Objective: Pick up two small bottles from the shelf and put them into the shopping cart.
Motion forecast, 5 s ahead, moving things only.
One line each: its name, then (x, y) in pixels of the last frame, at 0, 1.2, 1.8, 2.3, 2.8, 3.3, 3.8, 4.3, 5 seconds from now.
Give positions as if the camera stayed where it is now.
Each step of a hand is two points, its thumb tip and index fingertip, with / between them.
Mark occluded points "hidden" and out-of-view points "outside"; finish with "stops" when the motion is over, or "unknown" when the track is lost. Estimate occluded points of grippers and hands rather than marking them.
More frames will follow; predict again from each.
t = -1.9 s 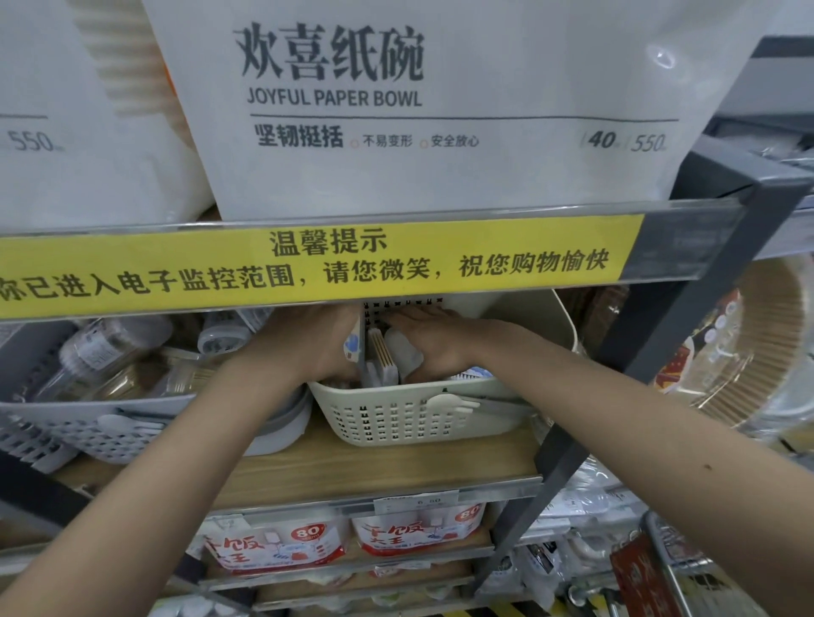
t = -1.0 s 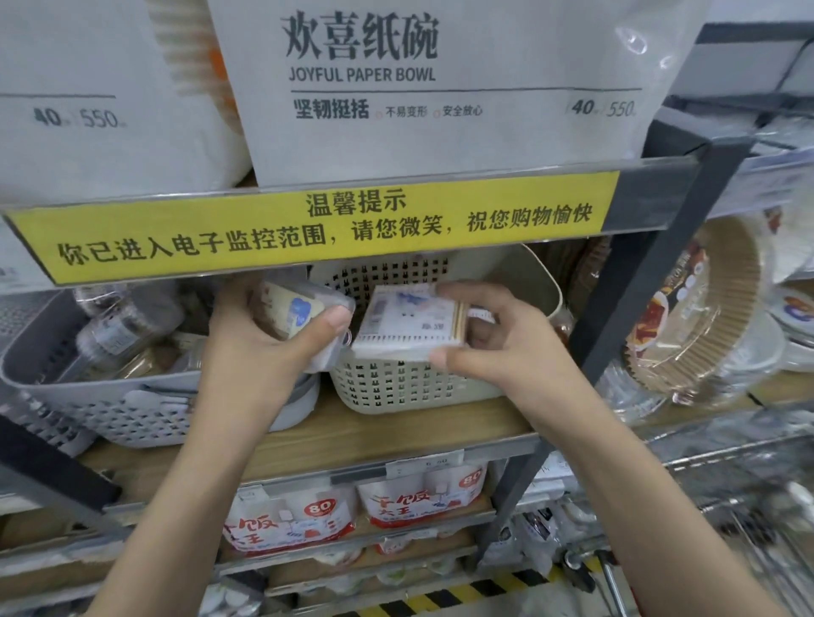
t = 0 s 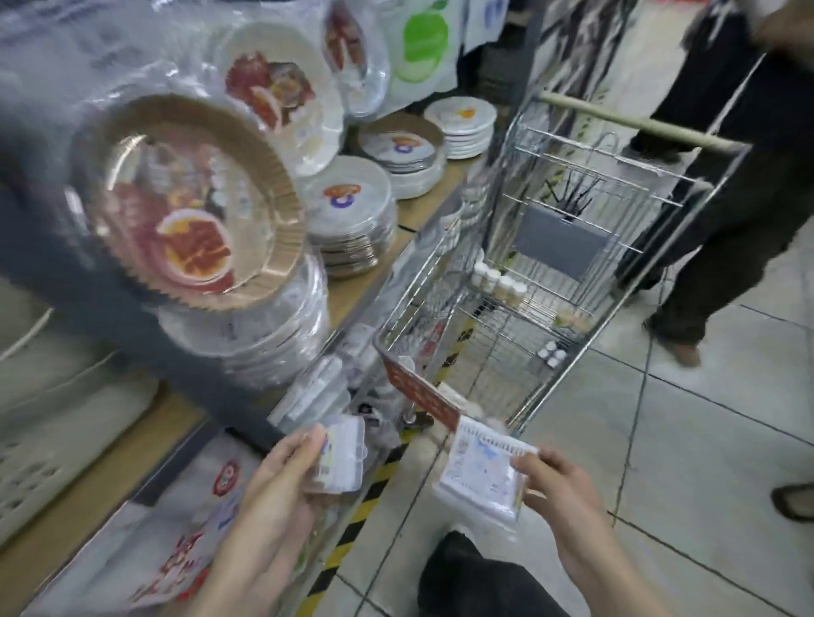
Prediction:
small clear case with yellow and blue label: (337, 454) (440, 299) (432, 327) (432, 341) (453, 337) (437, 337) (441, 330) stops
flat bag of cotton swabs: (486, 471) (499, 340) (465, 374) stops
left hand: (329, 426)/(347, 417) (435, 297)/(443, 304) (428, 330)/(430, 336) (429, 344)/(429, 349) (448, 343)/(443, 338) (410, 313)/(403, 288) (402, 324)/(397, 300) (404, 325)/(401, 300) (434, 333)/(427, 313)
right hand: (513, 461)/(517, 455) (501, 349)/(507, 345) (472, 380)/(477, 378) (473, 383)/(477, 386) (459, 342)/(460, 346) (443, 337)/(449, 338) (448, 331)/(453, 333) (446, 327)/(448, 326) (493, 343)/(490, 339)

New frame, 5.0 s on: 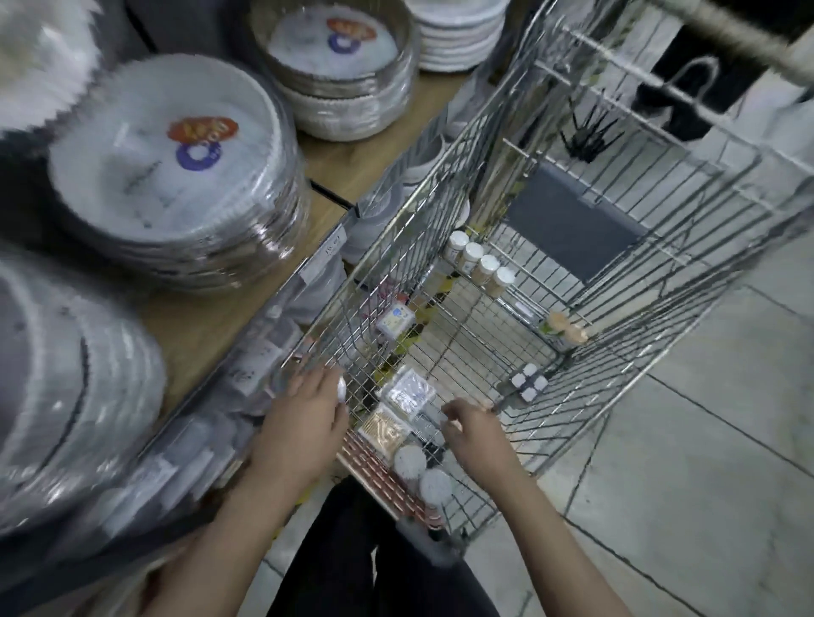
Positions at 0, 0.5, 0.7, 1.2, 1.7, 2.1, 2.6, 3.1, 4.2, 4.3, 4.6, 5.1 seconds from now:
left hand: (345, 413)/(342, 373) outside/(115, 611) outside unknown
right hand: (442, 421)/(440, 405) (294, 610)/(285, 576) outside unknown

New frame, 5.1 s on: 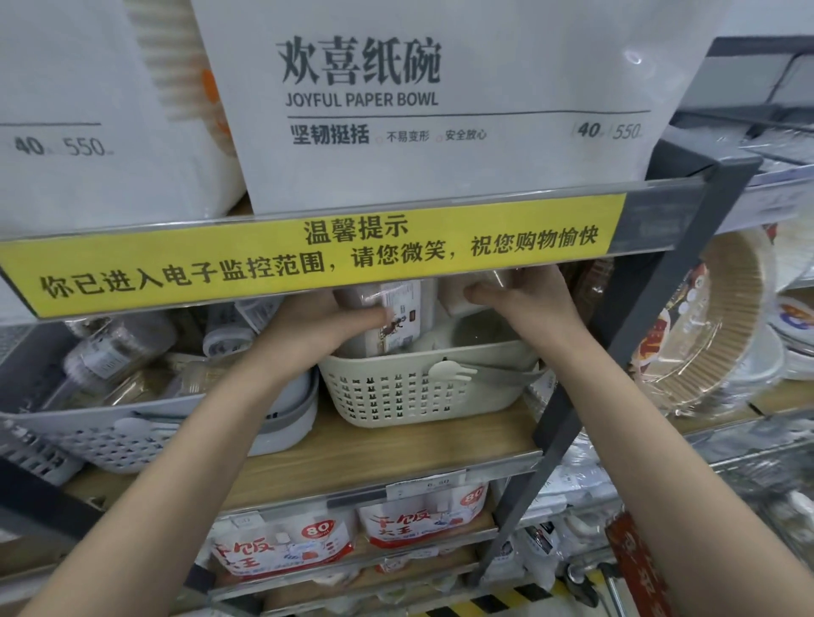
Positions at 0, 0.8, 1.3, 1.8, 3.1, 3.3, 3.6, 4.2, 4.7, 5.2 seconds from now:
white-lidded cotton swab box: (468, 291) (652, 490) outside outside outside outside outside outside stops
white-lidded cotton swab box: (388, 315) (494, 495) outside outside (793, 604) outside outside outside stops
left hand: (400, 311)/(377, 300) (469, 563)/(456, 440) outside outside outside/(763, 584) outside/(777, 603) outside outside (765, 616)/(758, 611) (774, 607)/(771, 598)
right hand: (466, 288)/(478, 260) (628, 558)/(683, 465) outside outside outside outside outside outside outside outside

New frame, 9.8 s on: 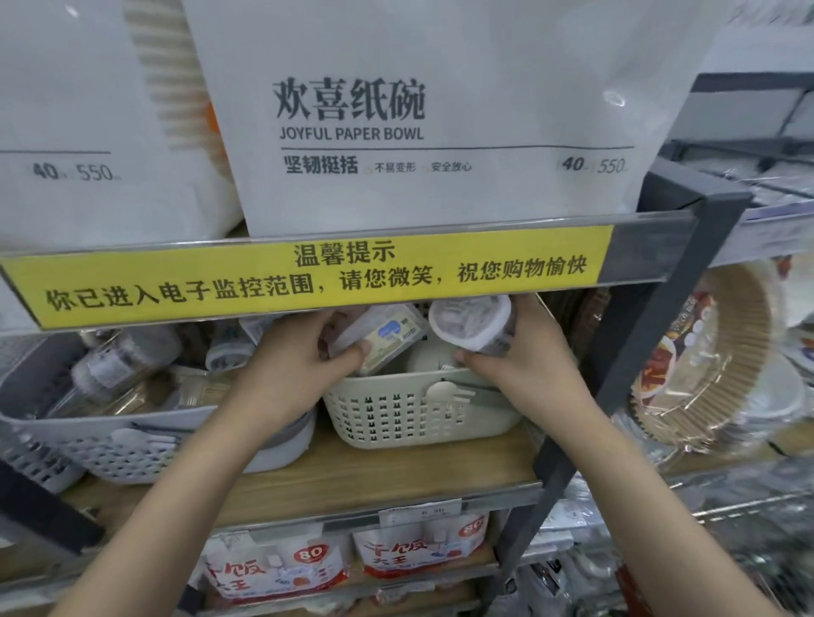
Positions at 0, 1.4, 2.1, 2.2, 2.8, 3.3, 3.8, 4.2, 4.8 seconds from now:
small clear case with yellow and blue label: (379, 336) (730, 598) (756, 572) (770, 587) outside (747, 609) stops
small clear heart-shaped bottle: (471, 323) outside outside outside outside outside outside (667, 610) (679, 612)
left hand: (367, 339)/(365, 312) (731, 600)/(739, 608) (775, 579)/(761, 572) (780, 589)/(777, 583) (753, 613)/(738, 602) (734, 593)/(732, 589) (711, 591)/(690, 603) (702, 594)/(692, 602) (699, 598)/(689, 607)
right hand: (451, 352)/(474, 295) outside outside outside outside outside (703, 605)/(727, 609) (655, 600)/(670, 605) outside

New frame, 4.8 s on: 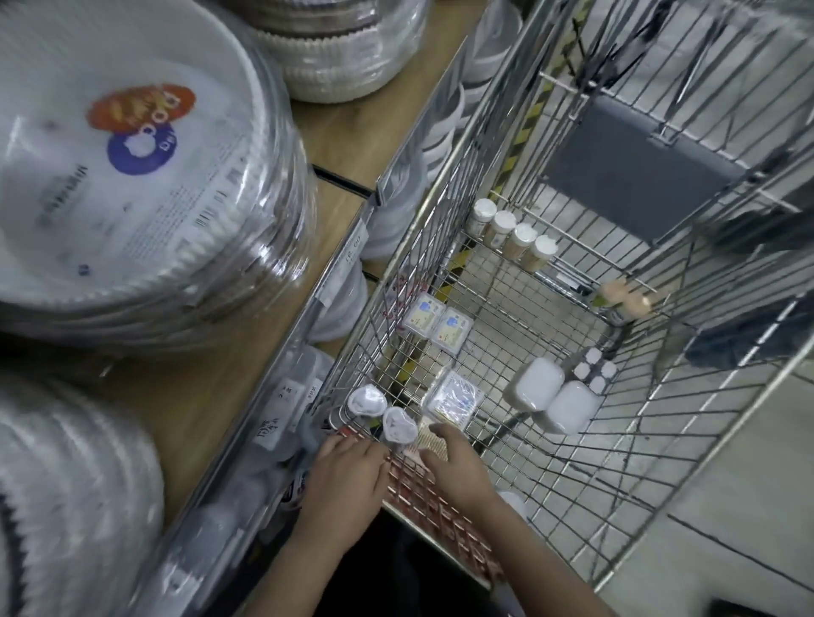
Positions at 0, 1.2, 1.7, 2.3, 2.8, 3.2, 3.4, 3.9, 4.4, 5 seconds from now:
left hand: (386, 462)/(386, 472) outside unknown
right hand: (420, 446)/(429, 420) outside unknown

